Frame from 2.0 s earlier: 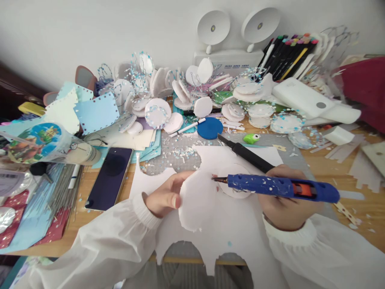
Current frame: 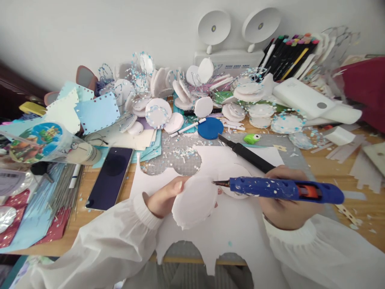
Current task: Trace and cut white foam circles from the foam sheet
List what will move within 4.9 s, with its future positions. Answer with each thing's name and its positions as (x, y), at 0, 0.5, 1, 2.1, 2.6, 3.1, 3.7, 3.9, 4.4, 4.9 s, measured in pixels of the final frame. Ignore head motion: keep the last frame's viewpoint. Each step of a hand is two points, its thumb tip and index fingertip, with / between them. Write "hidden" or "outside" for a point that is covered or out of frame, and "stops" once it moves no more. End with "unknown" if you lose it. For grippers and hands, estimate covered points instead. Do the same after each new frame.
blue hot glue gun: (288, 191) (279, 193) (269, 197) hidden (335, 171) stops
rough-edged white foam circle: (195, 201) (189, 195) (189, 185) (185, 183) (187, 195) (193, 190) (196, 193) (194, 194) (207, 181) (211, 187)
white foam circle: (236, 183) (236, 183) (236, 183) (236, 183) (230, 177) (213, 191) (205, 194) (204, 195) (209, 183) (211, 182)
left hand: (182, 181)/(220, 193) (174, 173)/(210, 181) (173, 168)/(204, 166) (167, 166)/(195, 164) (168, 177)/(204, 177) (182, 177)/(205, 172) (187, 190)/(208, 169) (188, 189)/(210, 170) (189, 190)/(201, 164) (201, 191)/(209, 180)
right hand: (258, 180)/(270, 184) (255, 182)/(266, 186) (242, 188)/(256, 190) unknown

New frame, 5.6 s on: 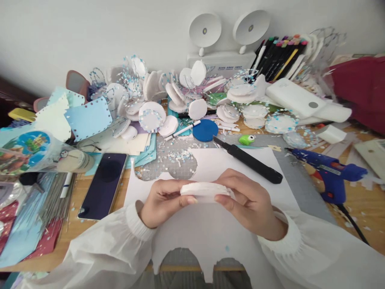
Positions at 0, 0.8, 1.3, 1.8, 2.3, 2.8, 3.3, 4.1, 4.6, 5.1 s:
rough-edged white foam circle: (205, 193) (202, 202) (206, 196) (206, 202) (199, 192) (187, 199) (179, 202) (183, 205) (182, 195) (186, 190)
white foam circle: (205, 187) (201, 199) (205, 192) (205, 199) (201, 196) (188, 203) (171, 211) (179, 213) (179, 199) (184, 192)
black utility knife: (249, 161) (249, 161) (249, 161) (249, 161) (249, 161) (249, 161) (242, 160) (236, 180) (226, 206) (219, 199)
left hand: (197, 200)/(203, 190) (201, 212)/(207, 199) (201, 207)/(209, 190) (204, 211)/(210, 197) (197, 195)/(200, 180) (203, 248)/(201, 171) (161, 230)/(205, 170) (191, 232)/(198, 187) (196, 213)/(190, 159) (192, 208)/(189, 161)
right hand: (216, 197)/(210, 189) (214, 209)/(205, 199) (217, 198)/(210, 189) (214, 208)/(207, 197) (213, 202)/(210, 189) (218, 204)/(199, 193) (233, 161)/(237, 154) (229, 184)/(225, 174) (212, 215)/(222, 202) (205, 208)/(216, 197)

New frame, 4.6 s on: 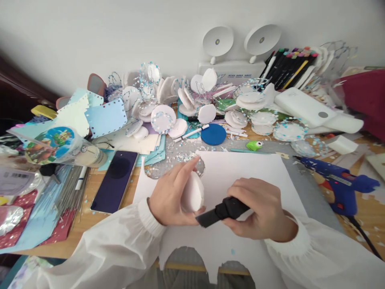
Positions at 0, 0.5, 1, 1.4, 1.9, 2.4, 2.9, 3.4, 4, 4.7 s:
rough-edged white foam circle: (192, 193) (195, 189) (194, 188) (195, 189) (194, 191) (196, 194) (198, 198) (196, 202) (198, 213) (201, 207)
white foam circle: (196, 193) (198, 189) (197, 188) (198, 189) (197, 191) (199, 194) (201, 198) (199, 202) (202, 214) (204, 207)
black utility knife: (235, 207) (226, 200) (225, 200) (227, 199) (230, 194) (231, 194) (231, 199) (234, 199) (245, 180) (225, 224)
left hand: (205, 212)/(201, 159) (200, 207)/(199, 161) (202, 205)/(196, 171) (200, 205)/(197, 173) (198, 202)/(198, 174) (199, 209)/(202, 178) (201, 212)/(203, 174) (195, 217)/(201, 170) (196, 225)/(205, 179) (209, 228)/(213, 179)
right hand: (221, 214)/(231, 202) (213, 207)/(224, 198) (213, 206)/(221, 198) (214, 204)/(223, 196) (216, 199)/(226, 192) (220, 197)/(227, 189) (217, 207)/(226, 197) (222, 205)/(231, 197) (230, 185)/(238, 181) (218, 206)/(206, 203)

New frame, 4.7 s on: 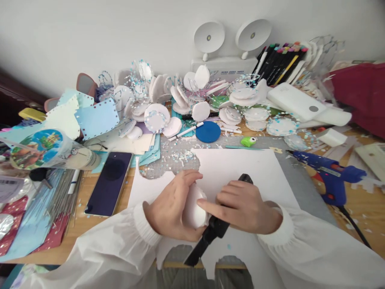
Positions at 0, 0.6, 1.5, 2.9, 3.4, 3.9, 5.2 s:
rough-edged white foam circle: (196, 206) (191, 198) (192, 204) (192, 192) (191, 197) (191, 201) (191, 196)
white foam circle: (199, 206) (194, 198) (195, 204) (195, 192) (194, 197) (194, 201) (194, 196)
black utility knife: (220, 221) (229, 199) (224, 202) (230, 193) (221, 200) (221, 199) (227, 194)
left hand: (205, 225)/(207, 177) (201, 216)/(197, 172) (195, 218)/(198, 174) (201, 209)/(204, 174) (198, 213)/(196, 171) (198, 216)/(198, 174) (197, 212)/(195, 170)
right hand: (213, 203)/(201, 201) (214, 208)/(216, 186) (207, 216)/(223, 201) (213, 202)/(225, 191) (204, 214)/(220, 200) (206, 211)/(222, 199) (212, 202)/(225, 192)

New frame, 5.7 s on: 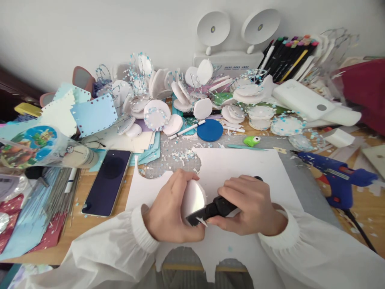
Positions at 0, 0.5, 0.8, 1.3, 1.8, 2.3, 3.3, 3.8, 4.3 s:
rough-edged white foam circle: (193, 203) (191, 209) (194, 204) (191, 199) (193, 202) (191, 202) (194, 195) (192, 199) (193, 203)
white foam circle: (196, 203) (194, 209) (197, 204) (194, 199) (196, 202) (194, 202) (197, 195) (195, 199) (196, 203)
black utility knife: (224, 206) (237, 186) (227, 203) (228, 203) (223, 207) (230, 194) (240, 186) (227, 203) (227, 201)
left hand: (194, 219)/(201, 182) (193, 225)/(202, 184) (203, 223)/(203, 178) (202, 217)/(193, 171) (193, 217)/(196, 181) (191, 217)/(197, 181) (206, 219)/(206, 173) (195, 215)/(200, 170) (192, 220)/(201, 173)
right hand: (208, 218)/(224, 203) (220, 194)/(232, 187) (214, 216)/(226, 200) (214, 215)/(226, 199) (208, 219)/(223, 204) (214, 204)/(228, 193) (223, 193)/(234, 187) (211, 214)/(225, 199) (211, 212)/(225, 199)

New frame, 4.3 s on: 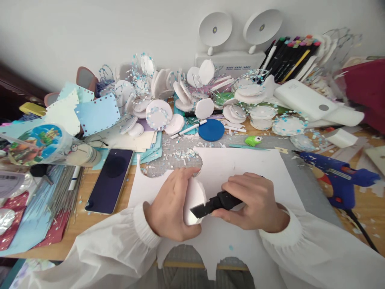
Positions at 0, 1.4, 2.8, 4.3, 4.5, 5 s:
rough-edged white foam circle: (194, 201) hidden (201, 197) (196, 192) (195, 194) (198, 196)
white foam circle: (197, 201) hidden (205, 197) (199, 192) (198, 194) (201, 196)
black utility knife: (228, 200) (230, 220) (225, 201) (225, 197) (225, 199) (221, 210)
right hand: (212, 211)/(226, 198) (220, 198)/(212, 194) (215, 208)/(224, 197) (214, 205)/(222, 195) (212, 208)/(220, 197) (211, 220)/(218, 205)

